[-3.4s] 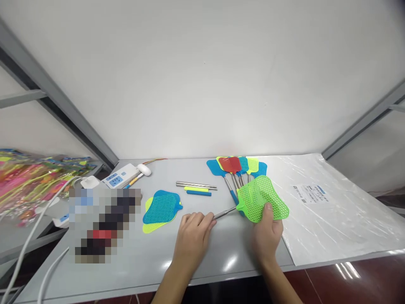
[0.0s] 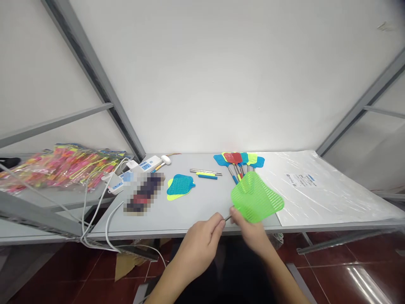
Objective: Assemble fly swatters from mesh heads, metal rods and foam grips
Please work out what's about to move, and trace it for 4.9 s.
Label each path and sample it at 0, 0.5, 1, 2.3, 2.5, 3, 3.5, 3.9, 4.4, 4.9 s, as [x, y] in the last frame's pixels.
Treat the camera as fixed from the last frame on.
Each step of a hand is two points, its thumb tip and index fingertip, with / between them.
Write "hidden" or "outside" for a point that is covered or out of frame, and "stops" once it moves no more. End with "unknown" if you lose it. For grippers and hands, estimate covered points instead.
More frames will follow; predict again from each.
green fly swatter: [237, 213] [252, 211] [246, 196] [256, 183] [259, 182] [269, 179] [259, 180] [238, 187] [225, 194] [216, 187]
left hand: [222, 223]/[221, 238] [224, 230]/[224, 243] [209, 215]/[209, 225] [195, 209]/[194, 214] [197, 208]/[191, 216] [183, 206]/[178, 212] [173, 194]/[177, 203] [147, 200]/[152, 207] [158, 199]/[164, 207] [151, 199]/[158, 207]
right hand: [235, 208]/[237, 219] [239, 213]/[234, 223] [247, 192]/[243, 196] [249, 183]/[244, 188] [249, 183]/[243, 189] [267, 178]/[261, 183] [244, 182]/[240, 188] [266, 178]/[258, 182] [233, 189]/[225, 188] [244, 179]/[243, 186]

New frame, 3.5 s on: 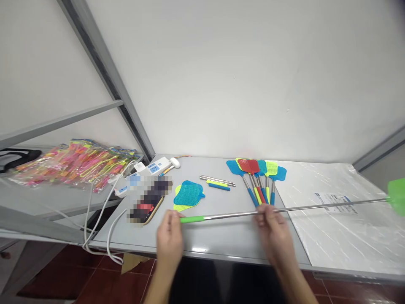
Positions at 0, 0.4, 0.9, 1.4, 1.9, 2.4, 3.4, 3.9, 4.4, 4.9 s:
green fly swatter: [291, 209] [261, 212] [244, 217] [233, 206] [235, 205] [248, 186] [268, 179] stops
left hand: [180, 211]/[184, 221] [151, 214]/[157, 223] [164, 215]/[170, 222] [156, 213]/[163, 222] [195, 215]/[196, 226] [243, 221]/[249, 234] [241, 190]/[236, 200] [246, 196]/[241, 206] [244, 195]/[239, 204] [226, 191]/[228, 188]
right hand: [269, 206]/[263, 211] [297, 202]/[285, 206] [253, 211]/[242, 206] [268, 202]/[265, 209] [257, 201]/[264, 221] [248, 207]/[247, 208] [271, 182]/[271, 183] [267, 182]/[267, 181] [266, 183]/[266, 183] [260, 178]/[266, 178]

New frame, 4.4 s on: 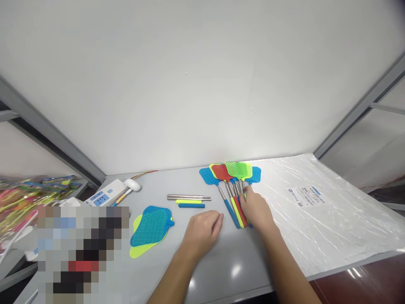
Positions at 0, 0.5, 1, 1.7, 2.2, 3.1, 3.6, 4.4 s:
blue foam grip: [192, 205] [193, 209] [195, 223] [196, 237] [184, 250] [178, 256] [140, 284] outside
telescopic metal rod: [188, 196] [188, 196] [188, 198] [191, 190] [209, 238] [197, 250] [154, 271] [126, 278]
blue mesh swatter head: [152, 225] [152, 225] [152, 225] [152, 225] [152, 225] [152, 225] [152, 225] [147, 234]
left hand: [220, 216]/[216, 230] [198, 217]/[201, 211] [194, 230]/[197, 224] [195, 240]/[195, 243] [186, 254]/[183, 262] [182, 264]/[178, 268] [138, 288]/[133, 300] [120, 300]/[133, 293]
right hand: [243, 193]/[244, 192] [235, 191]/[242, 188] [189, 196]/[191, 195] [193, 192]/[193, 192] [218, 239]/[222, 240] [219, 242]/[212, 253] [172, 266]/[165, 274] [141, 240]/[145, 213]

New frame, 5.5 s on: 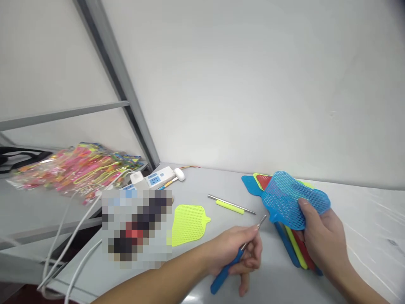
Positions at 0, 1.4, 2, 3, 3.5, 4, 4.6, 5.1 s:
blue foam grip: [227, 270] [232, 271] [229, 275] [225, 278] [222, 272] [210, 258] [210, 264] [218, 267]
telescopic metal rod: [252, 234] [258, 237] [255, 238] [253, 241] [251, 242] [248, 239] [252, 247] [248, 237]
blue mesh swatter head: hidden [294, 202] [289, 203] [288, 206] [287, 207] [301, 215] [317, 237] [295, 204]
left hand: [257, 227]/[258, 256] [263, 230]/[272, 256] [261, 229]/[264, 254] [265, 231]/[261, 254] [258, 232]/[255, 256] [258, 237]/[260, 261] [263, 247]/[259, 269] [262, 233]/[262, 244]

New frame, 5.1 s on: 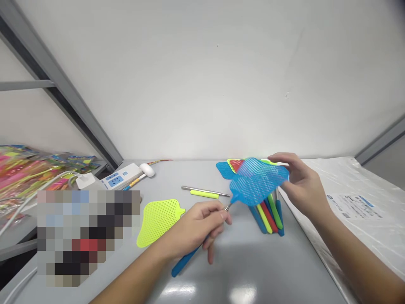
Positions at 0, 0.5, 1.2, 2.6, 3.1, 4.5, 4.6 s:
blue foam grip: [186, 258] [228, 249] hidden hidden hidden hidden hidden
telescopic metal rod: [216, 221] [214, 205] [221, 258] outside [235, 242] [228, 246] [247, 231]
blue mesh swatter head: [258, 181] [197, 164] [117, 195] hidden [27, 72] hidden [70, 82]
left hand: [229, 214]/[230, 225] [214, 194]/[214, 196] [166, 213]/[179, 226] outside outside [253, 252]/[261, 256] [329, 301]/[336, 303]
right hand: [271, 175]/[268, 164] [222, 238]/[222, 218] [280, 293]/[259, 273] outside outside outside outside

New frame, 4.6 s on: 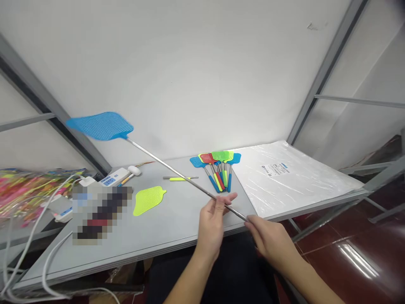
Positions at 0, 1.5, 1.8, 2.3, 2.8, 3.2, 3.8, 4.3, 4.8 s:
blue foam grip: [259, 231] [211, 227] [205, 210] [222, 182] stops
telescopic metal rod: [189, 181] [196, 216] [192, 195] [220, 170] stops
blue mesh swatter head: [103, 126] [168, 196] [169, 175] [215, 157] stops
neon yellow foam grip: [180, 179] [180, 179] [180, 179] [180, 179] [180, 179] [179, 178] [185, 184] [186, 197] [171, 203]
telescopic metal rod: [180, 177] [180, 177] [180, 177] [180, 177] [180, 177] [180, 177] [186, 183] [188, 194] [200, 198]
left hand: [215, 194]/[223, 198] [161, 199]/[166, 196] [167, 173]/[173, 173] [188, 175]/[192, 179] [195, 182]/[197, 186] [182, 179]/[187, 176] [191, 187]/[193, 184] [185, 203]/[188, 200] [166, 206]/[173, 206]
right hand: [253, 224]/[251, 227] [196, 223]/[199, 233] [204, 214]/[201, 203] [221, 175]/[222, 173] [220, 179]/[221, 177] [224, 177]/[223, 178] [206, 184]/[207, 187] [194, 201]/[199, 201] [207, 202]/[207, 204]

